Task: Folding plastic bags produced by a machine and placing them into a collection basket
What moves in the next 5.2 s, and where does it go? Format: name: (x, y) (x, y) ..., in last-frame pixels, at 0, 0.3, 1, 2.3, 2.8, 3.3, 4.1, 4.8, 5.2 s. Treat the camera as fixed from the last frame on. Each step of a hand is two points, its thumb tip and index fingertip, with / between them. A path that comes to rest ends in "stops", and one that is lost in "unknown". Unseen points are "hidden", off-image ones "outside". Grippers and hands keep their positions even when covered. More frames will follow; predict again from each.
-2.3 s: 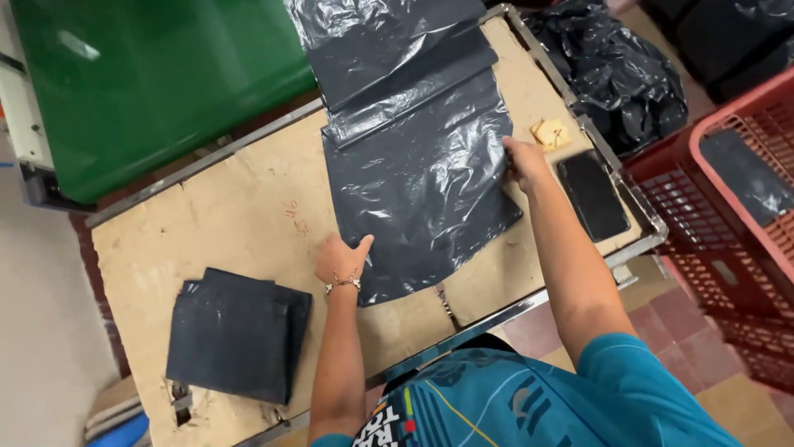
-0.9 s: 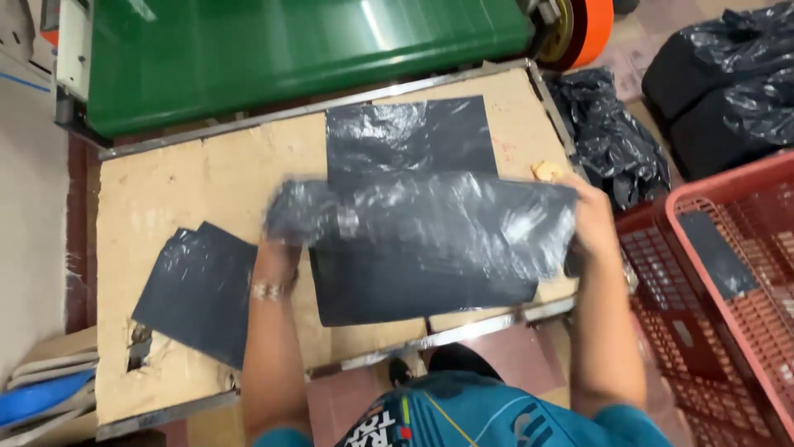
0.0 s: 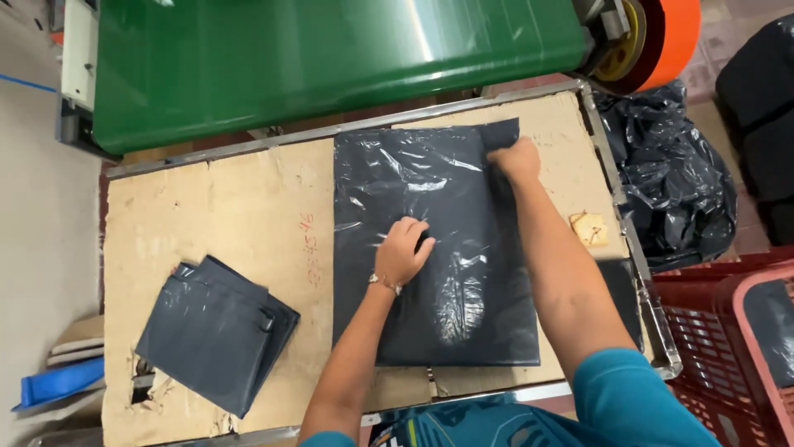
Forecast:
black plastic bag: (434, 245) (437, 307) (396, 392) outside (460, 391) outside outside (100, 365) (185, 346)
black plastic bag: (217, 333) (217, 333) (217, 333) (217, 333) (217, 333) (217, 333) (217, 318) (221, 312) (244, 274)
left hand: (429, 233)/(425, 221) (343, 203)/(392, 211) (419, 284)/(409, 250) (423, 345)/(423, 361) (436, 290)/(414, 284) (398, 324)/(387, 310) (148, 313)/(129, 308) (165, 320)/(123, 301) (194, 298)/(165, 280)
right hand: (491, 157)/(511, 148) (501, 234)/(512, 227) (426, 285)/(430, 263) (438, 420)/(428, 404) (505, 378)/(494, 379) (493, 323)/(493, 317) (308, 342)/(310, 343) (168, 412)/(149, 374) (197, 415)/(182, 385)

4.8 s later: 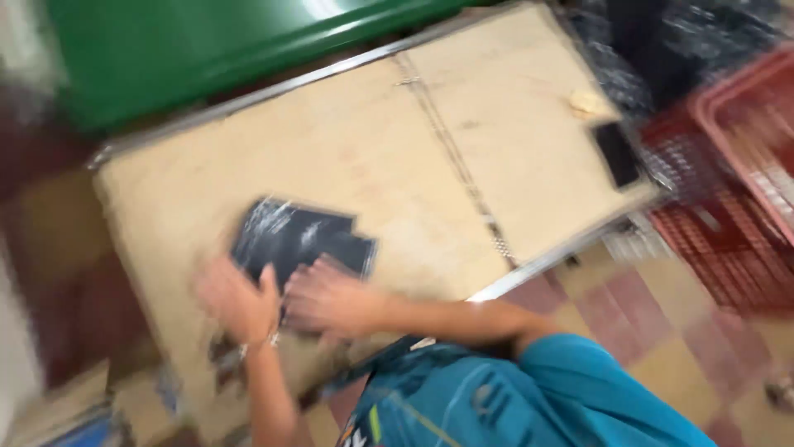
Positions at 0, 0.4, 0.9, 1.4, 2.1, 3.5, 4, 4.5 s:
black plastic bag: (298, 255) (326, 259) (490, 252) outside outside outside hidden hidden
black plastic bag: (310, 255) (309, 222) (404, 258) (746, 162) (653, 177) hidden hidden hidden
black plastic bag: hidden hidden hidden hidden hidden hidden outside (215, 12)
left hand: (265, 269)/(217, 259) (270, 255)/(231, 247) (363, 256)/(363, 242) (668, 171)/(670, 146) (620, 191)/(601, 186) outside (273, 79)/(274, 80) (254, 150)/(256, 166)
right hand: (315, 344)/(286, 310) (335, 348)/(307, 325) (480, 252)/(465, 209) outside (703, 178)/(702, 178) (602, 121)/(595, 116) (441, 18)/(426, 38) (440, 66)/(439, 73)

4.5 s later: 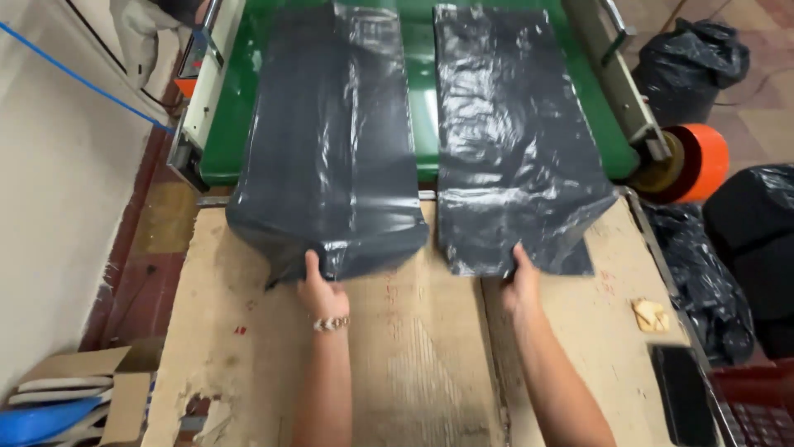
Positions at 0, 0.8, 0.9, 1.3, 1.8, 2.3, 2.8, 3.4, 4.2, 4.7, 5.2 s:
black plastic bag: (333, 143) outside outside (307, 321) (291, 321) (305, 315) (305, 311) (299, 377) (299, 384) (311, 428) (334, 390)
black plastic bag: (515, 143) (513, 277) stops
left hand: (311, 252)/(310, 261) outside outside (208, 395)/(192, 400) (209, 409)/(203, 412) (340, 350)/(324, 312) (264, 287)/(304, 290) (218, 320)/(210, 316) outside/(253, 400) outside (271, 375)/(261, 382)
right hand: (511, 239)/(509, 241) outside outside (395, 301)/(409, 293) (409, 390)/(424, 362) (382, 240)/(405, 219) (363, 237)/(375, 219) (414, 407)/(387, 385) (287, 428)/(297, 379) outside (419, 446)/(406, 443)

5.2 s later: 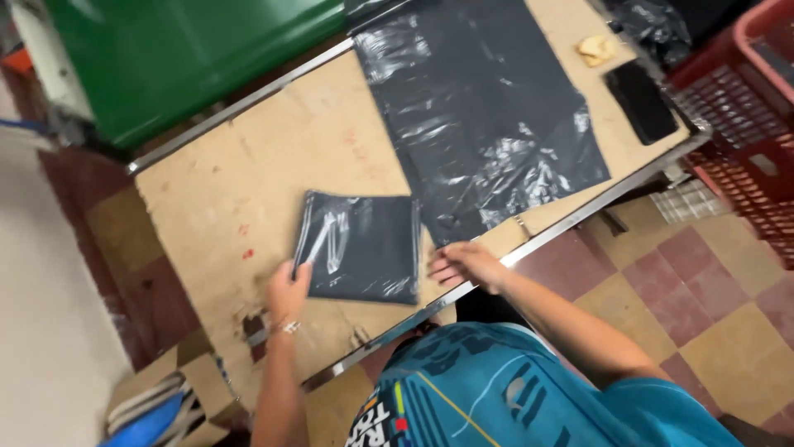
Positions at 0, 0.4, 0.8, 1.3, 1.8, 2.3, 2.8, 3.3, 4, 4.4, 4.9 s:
black plastic bag: (360, 246) (318, 266) stops
black plastic bag: (478, 106) (461, 88) (472, 75) (481, 60) (520, 117) (509, 130) (465, 128) (481, 102) (472, 120) (472, 123) (466, 120)
left hand: (302, 265)/(298, 275) (410, 237)/(405, 201) (440, 230)/(451, 189) (443, 230)/(446, 175) (494, 263)/(499, 265) (402, 109)/(403, 110) (400, 146)/(388, 155) (532, 180)/(515, 151) (445, 114)/(419, 95) (444, 89)/(414, 76) (457, 70)/(462, 74)
right hand: (448, 246)/(438, 252) (574, 100)/(599, 90) (574, 84)/(568, 83) (578, 44)/(579, 15) (671, 172)/(665, 132) (635, 38)/(630, 31) (516, 43)/(521, 39) (522, 191)/(511, 150) (486, 80)/(489, 49) (493, 18)/outside (487, 18)/(499, 4)

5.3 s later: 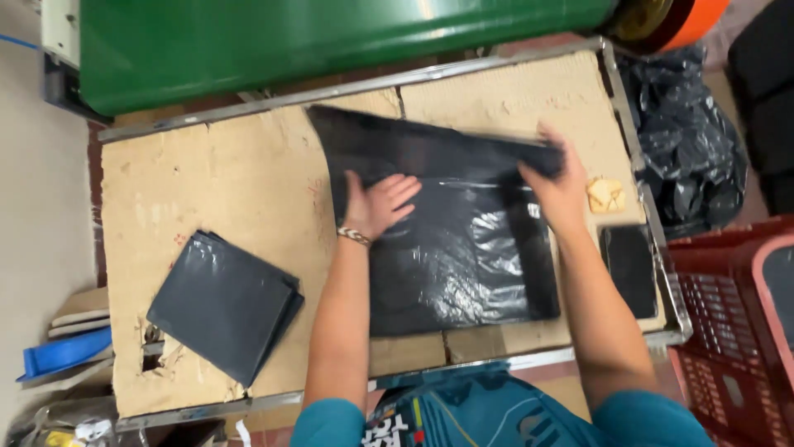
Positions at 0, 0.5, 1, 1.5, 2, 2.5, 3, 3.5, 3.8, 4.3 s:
black plastic bag: (225, 307) (225, 307) (225, 307) (225, 307) (225, 307) (225, 307) (225, 307) (228, 312) (238, 303) (230, 329)
black plastic bag: (453, 223) (438, 273) (436, 280) (439, 274) (445, 309) (465, 282) (452, 331) (220, 312) (233, 303) (232, 325)
left hand: (351, 170)/(404, 178) (348, 234)/(342, 217) (446, 292)/(431, 253) (383, 352)/(377, 333) (421, 275)/(427, 303) (410, 265)/(392, 260) (383, 357)/(376, 358) (154, 296)/(136, 283) (176, 278)/(157, 280) (207, 295)/(190, 266)
right hand: (521, 172)/(543, 136) (531, 311)/(525, 310) (422, 305)/(425, 265) (448, 320)/(450, 285) (476, 369)/(471, 374) (494, 330)/(494, 338) (473, 322)/(480, 269) (243, 332)/(253, 324) (247, 322)/(260, 312) (225, 330)/(244, 275)

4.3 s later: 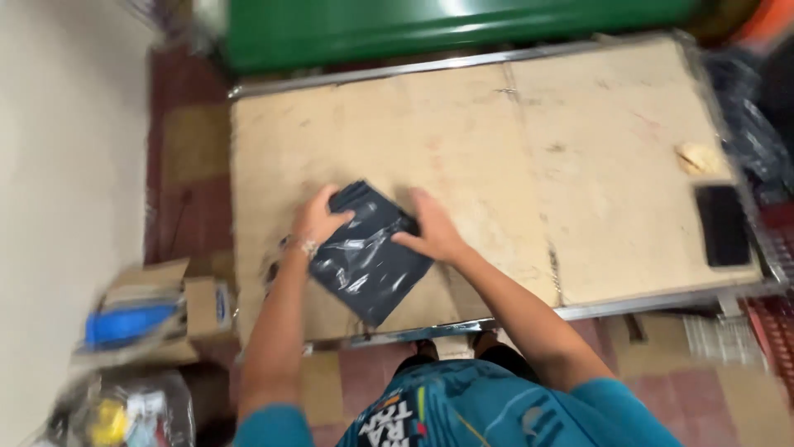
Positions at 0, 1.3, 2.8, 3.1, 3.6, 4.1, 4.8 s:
black plastic bag: (368, 255) outside hidden hidden hidden hidden hidden
black plastic bag: (368, 252) outside outside outside hidden hidden hidden
cracker piece: (702, 156) (702, 156) (723, 143) outside hidden hidden hidden
left hand: (356, 218)/(337, 193) (672, 256)/(666, 260) (715, 134)/(717, 136) outside (672, 268)/(625, 271) (385, 91)/(388, 97) (360, 76)/(348, 100)
right hand: (393, 237)/(410, 189) outside outside outside (595, 200)/(595, 186) (572, 103)/(566, 102) (562, 53)/(568, 68)

